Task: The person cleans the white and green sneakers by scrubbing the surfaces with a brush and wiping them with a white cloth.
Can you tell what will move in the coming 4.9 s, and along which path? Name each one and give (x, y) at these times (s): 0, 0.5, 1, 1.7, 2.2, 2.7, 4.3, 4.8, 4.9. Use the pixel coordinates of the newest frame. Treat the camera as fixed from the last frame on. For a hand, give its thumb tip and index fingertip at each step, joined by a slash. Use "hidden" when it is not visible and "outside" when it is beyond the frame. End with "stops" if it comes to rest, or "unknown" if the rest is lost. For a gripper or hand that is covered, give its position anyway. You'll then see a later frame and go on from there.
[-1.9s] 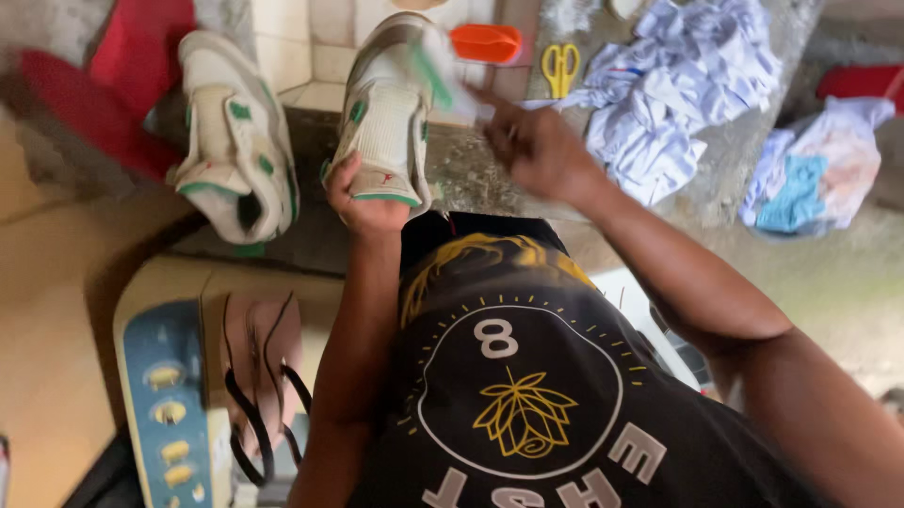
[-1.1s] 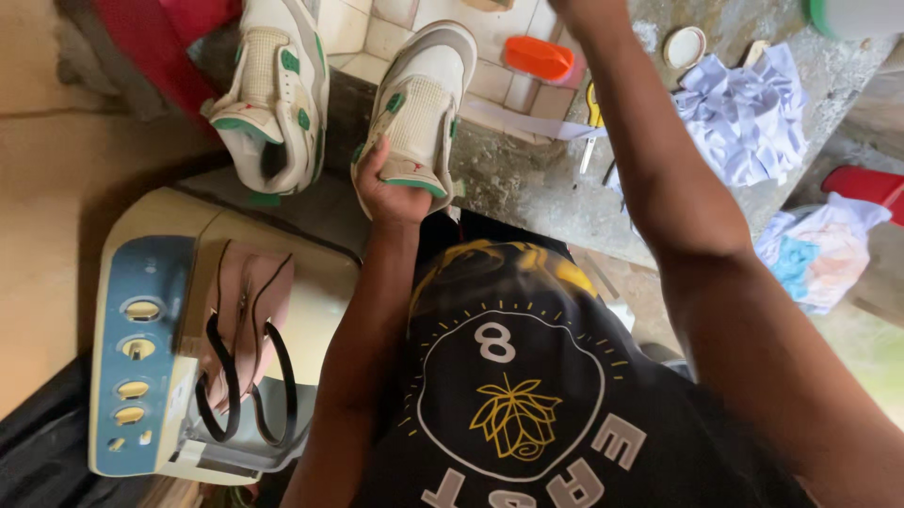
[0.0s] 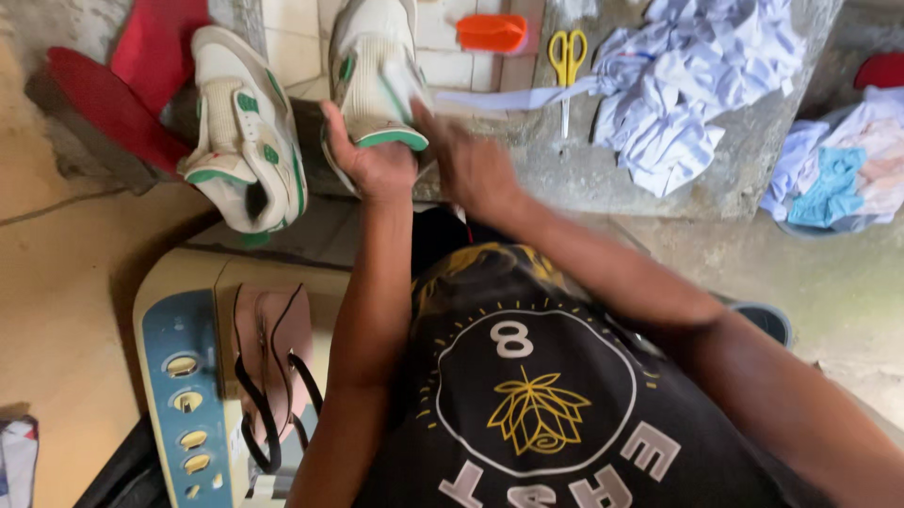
white and green sneaker: (376, 82) (373, 75) (365, 81) (372, 73) (376, 78) (363, 69) (399, 76) (393, 57) (387, 57)
white and green scrub brush: (404, 93) (400, 96) (387, 47) (372, 82) (384, 39) (653, 9) hidden hidden hidden
left hand: (322, 110)/(351, 71) (311, 108)/(350, 63) (311, 111)/(346, 65) (315, 102)/(355, 64) (312, 113)/(348, 72) (296, 149)/(320, 91) (340, 119)/(369, 80) (346, 99)/(365, 63) (346, 96)/(362, 57)
right hand: (435, 163)/(420, 85) (443, 157)/(412, 82) (430, 121)/(414, 53) (424, 127)/(377, 70) (430, 113)/(398, 47) (610, 84)/(627, 40) outside unknown

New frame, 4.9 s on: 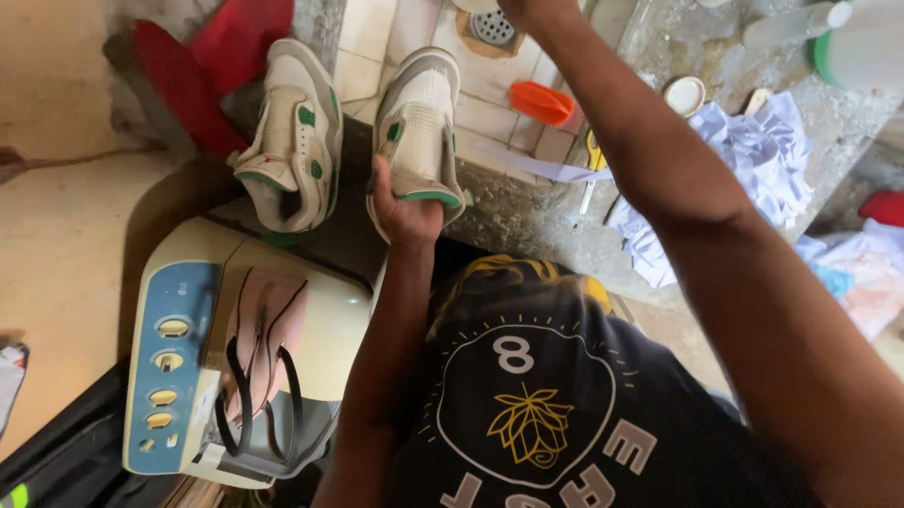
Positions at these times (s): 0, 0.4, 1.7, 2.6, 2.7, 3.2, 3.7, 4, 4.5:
white and green scrub brush: hidden hidden (452, 180) (437, 171) (445, 147) (435, 178) (447, 122) (466, 189) (479, 214)
left hand: (374, 164)/(396, 131) (388, 154)/(410, 128) (374, 151)/(411, 123) (358, 154)/(415, 121) (364, 154)/(412, 124) (354, 155)/(410, 120) (358, 159)/(406, 127) (357, 176)/(401, 138) (318, 188)/(367, 131)

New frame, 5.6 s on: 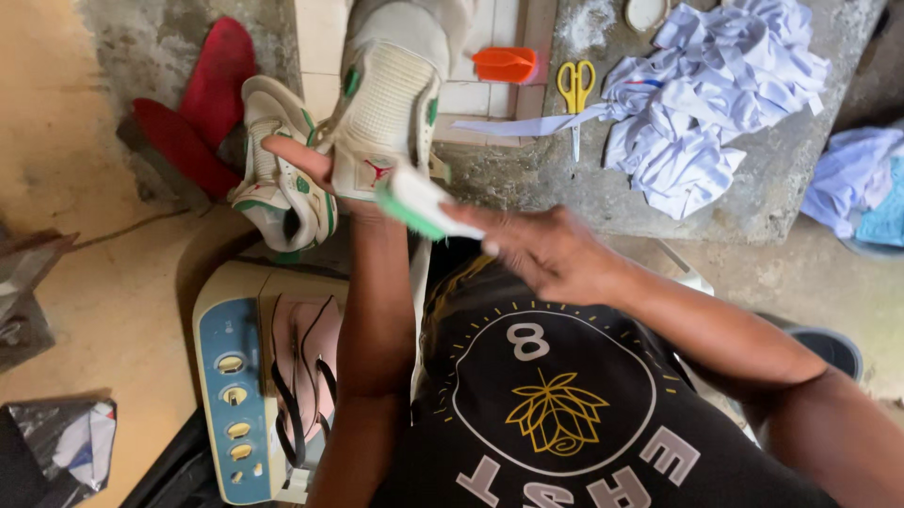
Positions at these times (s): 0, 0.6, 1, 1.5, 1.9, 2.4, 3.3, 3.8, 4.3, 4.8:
white and green sneaker: (391, 96) (428, 139) (430, 170) (433, 178) (468, 172) (489, 158) (479, 154) (489, 154) (482, 165) (466, 167)
white and green scrub brush: (427, 209) (574, 92) (579, 119) (627, 214) stops
crumpled white cloth: (710, 99) (710, 99) (710, 99) (710, 99) (713, 94) (690, 100) (644, 116) (664, 111) (668, 118) (677, 121)
left hand: (279, 148)/(369, 108) (324, 142)/(414, 113) (371, 144)/(413, 141) (359, 138)/(413, 143) (385, 122)/(449, 135) (426, 107)/(484, 116) (428, 111)/(480, 115) (417, 114)/(474, 118) (421, 115)/(474, 125) (363, 134)/(444, 134)
right hand: (494, 248)/(451, 203) (584, 152)/(583, 101) (600, 157)/(597, 135) (665, 126)/(711, 78) (778, 99)/(806, 56) (581, 166)/(589, 132) (535, 157)/(530, 110) (708, 80)/(712, 68) (590, 194)/(559, 171) (728, 113)/(720, 93)

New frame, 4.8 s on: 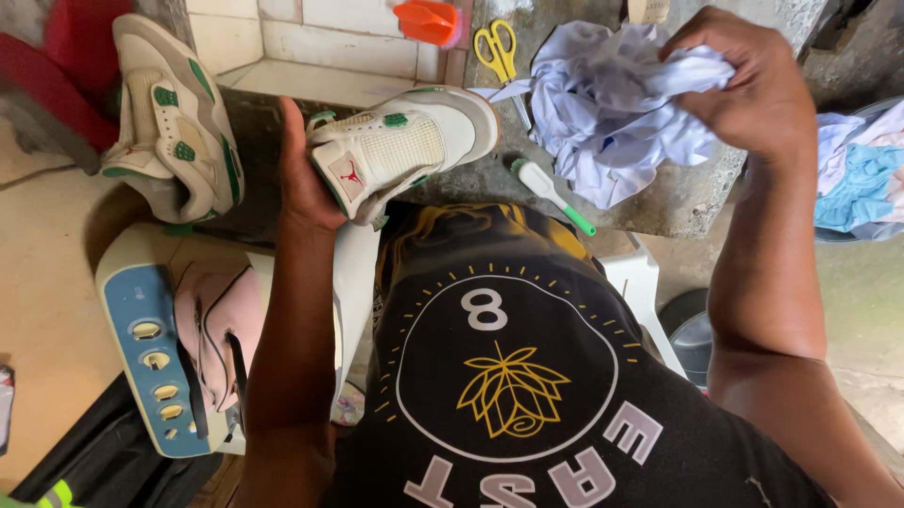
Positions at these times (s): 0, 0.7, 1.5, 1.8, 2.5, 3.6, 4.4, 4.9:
white and green sneaker: (403, 144) (402, 137) (419, 173) (426, 171) (392, 146) (408, 143) (416, 140) (423, 129)
white and green scrub brush: (551, 195) (551, 195) (551, 195) (551, 195) (551, 195) (551, 195) (561, 170) outside
crumpled white cloth: (619, 107) (579, 103) (621, 81) stops
left hand: (278, 103)/(378, 105) (294, 118)/(378, 93) (353, 91)/(427, 125) (357, 67)/(400, 102) (347, 91)/(359, 103) (327, 144)/(345, 132) (377, 151)/(366, 146) (364, 151)/(376, 139)
right hand: (677, 97)/(670, 75) (487, 177)/(453, 138) (430, 171)/(404, 131) (380, 166)/(348, 123) (354, 98)/(366, 91) (512, 113)/(521, 103) (571, 193)/(581, 180) (639, 15)/outside

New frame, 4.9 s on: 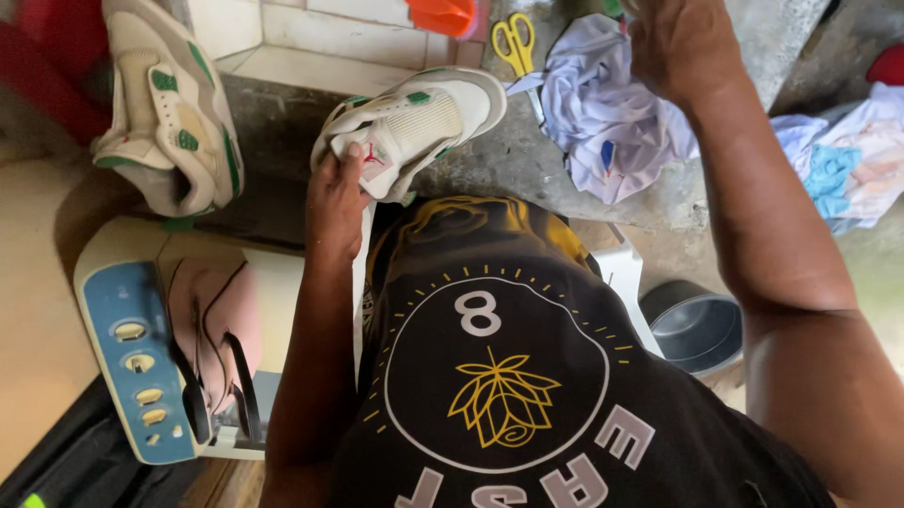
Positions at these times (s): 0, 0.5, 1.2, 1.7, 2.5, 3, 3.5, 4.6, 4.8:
white and green sneaker: (412, 127) (400, 118) (407, 127) (422, 124) (409, 126) (407, 108) (426, 102) (409, 89) (413, 105)
white and green scrub brush: (616, 8) (392, 175) (458, 35) outside (468, 74) (360, 147) (356, 134) (357, 111) (381, 157)
left hand: (350, 148)/(361, 135) (326, 141)/(351, 123) (317, 130)/(356, 116) (369, 135)/(374, 127) (346, 130)/(376, 125) (345, 133)/(364, 116) (349, 121)/(382, 124) (329, 121)/(356, 108) (334, 117)/(349, 97)
right hand: (633, 26)/(637, 4) (450, 197)/(400, 154) (507, 77)/(490, 8) (635, 8)/outside unknown

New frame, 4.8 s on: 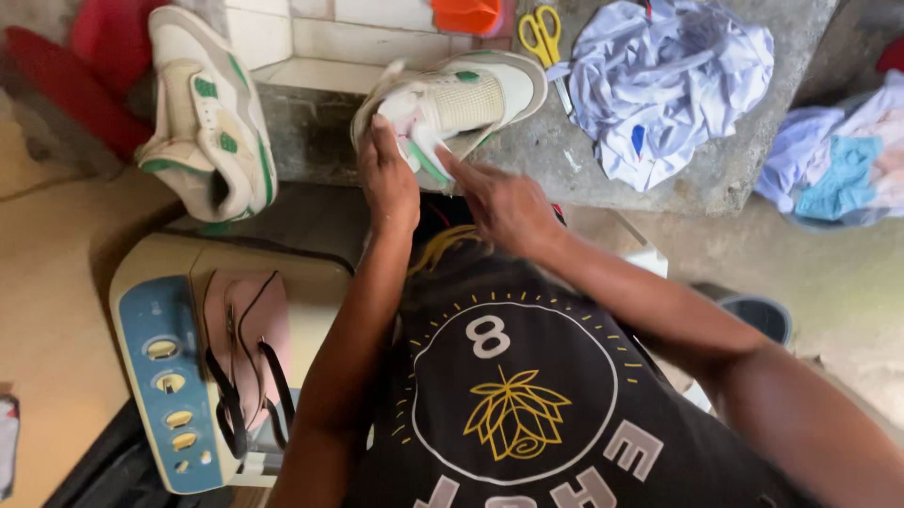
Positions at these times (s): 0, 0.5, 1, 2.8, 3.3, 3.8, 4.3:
white and green sneaker: (452, 104) (441, 88) (445, 86) (441, 83) (467, 76) (452, 87) (456, 64)
white and green scrub brush: (429, 152) (418, 130) (429, 89) (515, 31) (481, 43) (449, 55) (417, 66)
left hand: (377, 116)/(389, 98) (358, 107)/(380, 90) (358, 116)/(380, 104) (390, 105)/(387, 83) (433, 113)/(426, 69) (416, 84)/(434, 86) (384, 91)/(401, 85)
right hand: (471, 194)/(436, 140) (457, 191)/(430, 122) (461, 152)/(446, 81) (527, 52)/(525, 42) unknown

